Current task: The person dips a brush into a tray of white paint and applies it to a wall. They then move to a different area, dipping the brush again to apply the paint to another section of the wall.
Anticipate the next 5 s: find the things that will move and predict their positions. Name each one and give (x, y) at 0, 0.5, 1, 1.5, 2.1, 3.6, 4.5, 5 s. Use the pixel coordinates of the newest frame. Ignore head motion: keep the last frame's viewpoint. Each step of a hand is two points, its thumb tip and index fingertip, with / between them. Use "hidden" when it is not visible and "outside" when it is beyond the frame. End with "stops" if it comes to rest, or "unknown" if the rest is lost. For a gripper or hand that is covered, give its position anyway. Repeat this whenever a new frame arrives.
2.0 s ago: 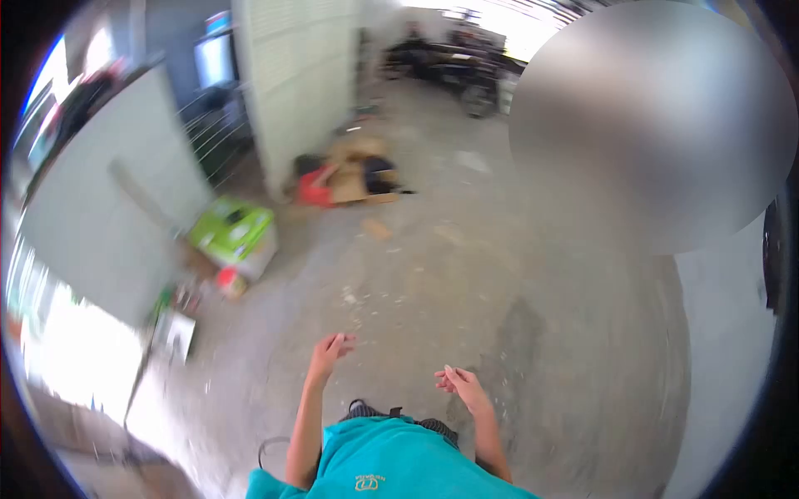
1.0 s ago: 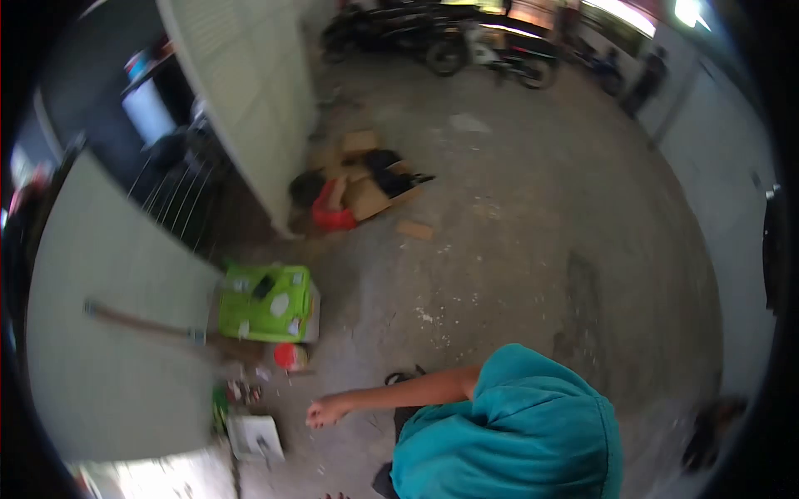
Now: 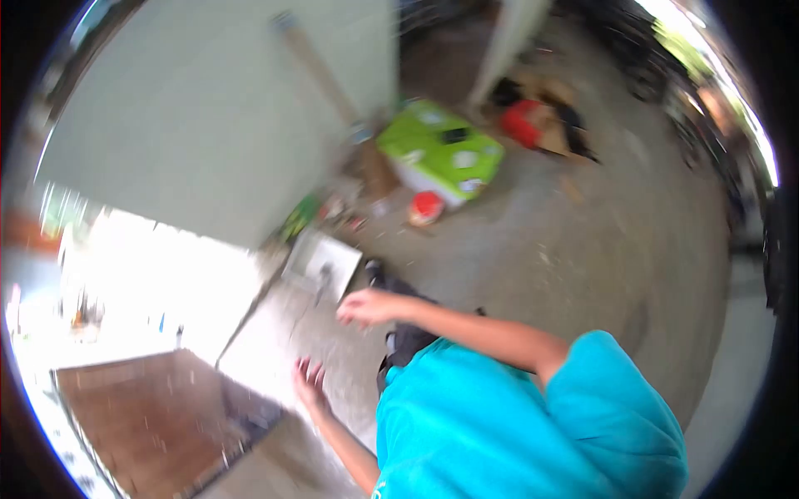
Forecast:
white paint tray: (321, 264) (321, 264) (321, 264) (321, 264) (318, 266) (220, 387) outside outside
paint-stained brush: (323, 281) (323, 281) (321, 280) (300, 263) (302, 246) (179, 414) outside outside
left hand: (296, 370)/(299, 361) (260, 348)/(267, 348) (308, 318)/(311, 318) (303, 303)/(305, 303) (313, 286)/(310, 290) (256, 403)/(252, 405) outside outside
right hand: (344, 312)/(341, 318) (307, 273)/(310, 278) (314, 291)/(318, 297) (302, 262)/(306, 263) (299, 246)/(305, 245) (170, 405)/(167, 405) outside outside

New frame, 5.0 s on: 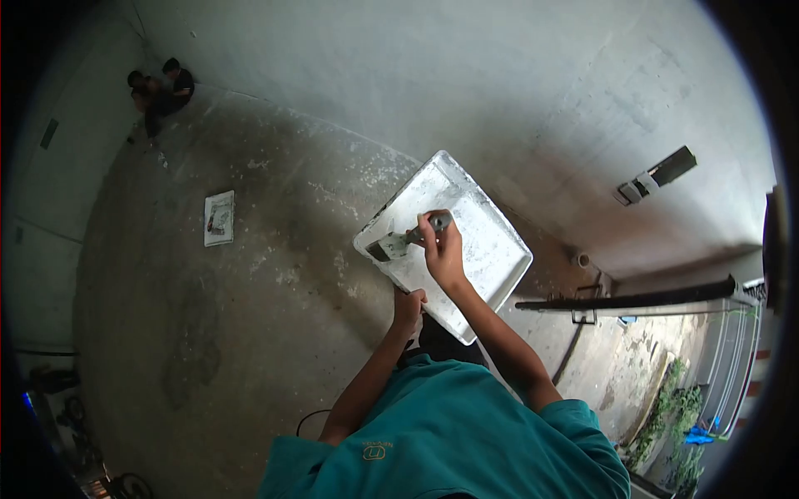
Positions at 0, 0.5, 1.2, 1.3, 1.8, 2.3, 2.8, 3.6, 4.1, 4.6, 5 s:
white paint tray: (443, 246) (451, 161) (455, 137) (457, 135) (465, 137) (490, 127) (487, 130) (491, 131) (493, 131) (499, 133) (501, 138)
paint-stained brush: (402, 241) (464, 97) (476, 132) (472, 139) (530, 124) (647, 69) (608, 145) (600, 144) (664, 77) (593, 177) (677, 102)
left hand: (425, 297)/(418, 279) (433, 207)/(424, 196) (411, 175)/(414, 170) (413, 171)/(413, 170) (417, 171)/(421, 169) (455, 171)/(452, 163) (459, 174)/(450, 166) (459, 174)/(453, 166) stops
right hand: (420, 224)/(423, 222) (480, 84)/(481, 87) (514, 140)/(511, 145) (502, 158)/(504, 162) (544, 148)/(537, 159) (644, 92)/(636, 93) (606, 159)/(601, 159) (591, 162)/(602, 155) (653, 99)/(663, 94) (591, 182)/(594, 183) (677, 118)/(676, 118)

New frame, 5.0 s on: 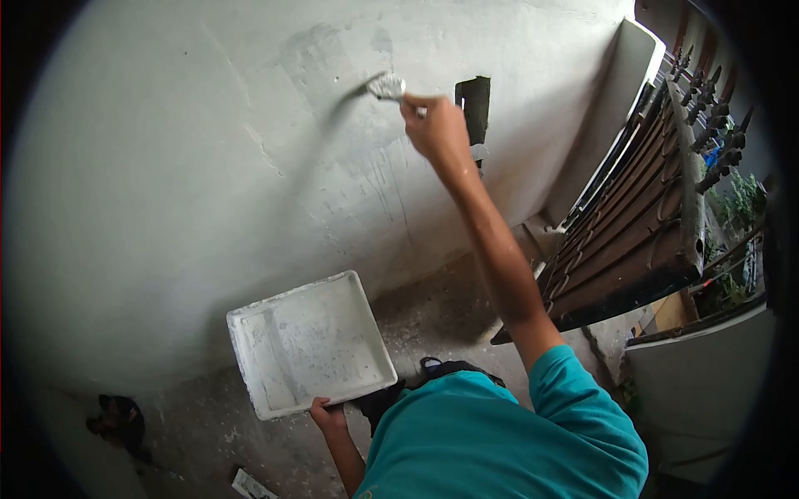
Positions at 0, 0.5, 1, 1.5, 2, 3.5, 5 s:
paint-stained brush: (390, 89) (399, 88) (426, 229) (396, 112) (402, 193) (345, 255) (262, 373)
left hand: (324, 400)/(319, 383) (324, 399)/(319, 381) (321, 398)/(314, 379) (321, 399)/(316, 381) (316, 398)/(311, 385) (321, 396)/(312, 381) (339, 391)/(330, 381)
right hand: (410, 110)/(411, 106) (414, 123)/(417, 110) (432, 229)/(434, 227) (422, 135)/(425, 124) (411, 220)/(412, 207) (375, 268)/(374, 256) (264, 369)/(255, 366)

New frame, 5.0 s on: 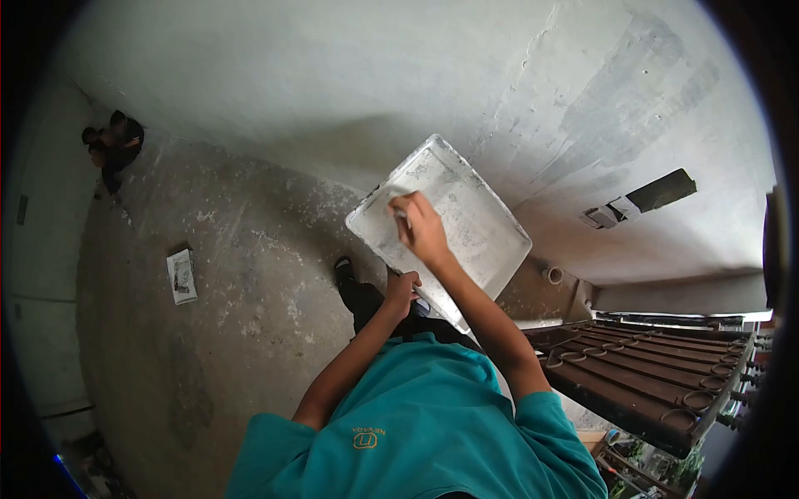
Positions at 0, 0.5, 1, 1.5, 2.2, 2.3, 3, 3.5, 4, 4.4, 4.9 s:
white paint tray: (439, 233) (443, 234) (449, 235) (451, 257) (424, 342) (422, 348) (423, 351) (427, 350) (429, 115) (648, 197) (675, 194)
paint-stained brush: (398, 212) (408, 203) (425, 218) (508, 205) (527, 382) (516, 394) (515, 418) (505, 404) (400, 65) (658, 270) (671, 267)
left hand: (418, 282)/(411, 264) (420, 284)/(413, 266) (426, 289)/(420, 268) (423, 308)/(420, 288) (386, 390)/(389, 373) (385, 397)/(386, 377) (388, 398)/(392, 394) (377, 374)/(391, 368) (386, 122)/(400, 136) (609, 156)/(613, 185) (634, 149)/(637, 173)
right hand: (401, 209)/(402, 200) (421, 183)/(432, 174) (423, 220)/(424, 211) (510, 209)/(521, 203) (530, 387)/(541, 388) (520, 399)/(529, 403) (527, 427)/(538, 425) (518, 412)/(531, 409) (416, 71)/(423, 79) (675, 321)/(660, 327) (702, 281)/(691, 268)

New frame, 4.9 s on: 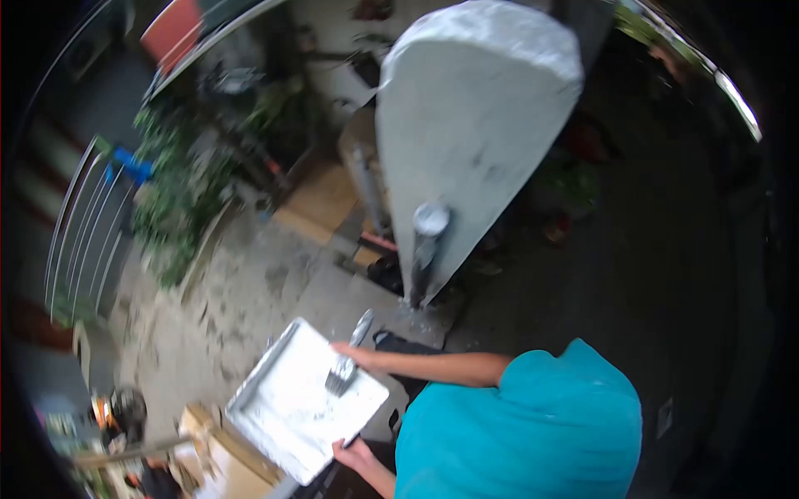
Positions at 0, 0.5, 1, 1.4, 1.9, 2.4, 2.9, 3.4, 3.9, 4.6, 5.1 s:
white paint tray: (307, 400) (265, 285) (261, 275) (256, 280) (260, 235) (282, 198) (314, 178) (342, 160) (346, 154) stops
paint-stained brush: (346, 366) (308, 274) (303, 272) (287, 286) (284, 243) (304, 209) (328, 190) (351, 169) (352, 162) stops
left hand: (333, 439)/(321, 422) (297, 341)/(297, 320) (262, 317)/(268, 300) (251, 322)/(254, 313) (232, 263)/(247, 263) (248, 293)/(237, 294) (264, 217)/(262, 213) (338, 133)/(339, 132) (351, 137)/(349, 137) stops
right hand: (321, 343)/(313, 349) (304, 266)/(303, 276) (297, 251)/(308, 259) (286, 270)/(286, 278) (284, 231)/(289, 237) (304, 200)/(306, 208) (330, 183)/(334, 189) (354, 165)/(358, 168) (356, 159)/(358, 161) stops

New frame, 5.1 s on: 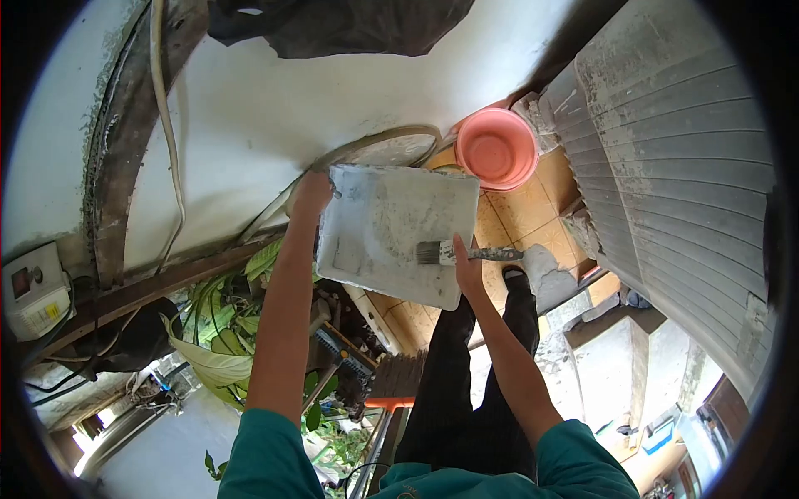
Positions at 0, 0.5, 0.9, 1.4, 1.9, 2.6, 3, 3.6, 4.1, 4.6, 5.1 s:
white paint tray: (397, 235) (398, 237) (399, 236) (459, 265) (588, 366) (597, 489) (657, 486) hidden hidden hidden hidden
paint-stained brush: (453, 253) (453, 257) (455, 257) (510, 300) (593, 414) outside outside hidden hidden hidden hidden
small water tap handle: (325, 185) (327, 185) (327, 184) (333, 184) (390, 217) hidden hidden hidden hidden hidden hidden
left hand: (328, 187)/(323, 190) (335, 186)/(322, 190) (330, 187)/(323, 187) (332, 182)/(328, 175) (484, 288)/(490, 256) (548, 388)/(563, 362) (654, 388)/(659, 364) (729, 395)/(735, 379) unknown
right hand: (458, 238)/(456, 230) (458, 242)/(457, 233) (461, 243)/(459, 235) (522, 290)/(517, 280) (605, 412)/(596, 403) outside outside unknown

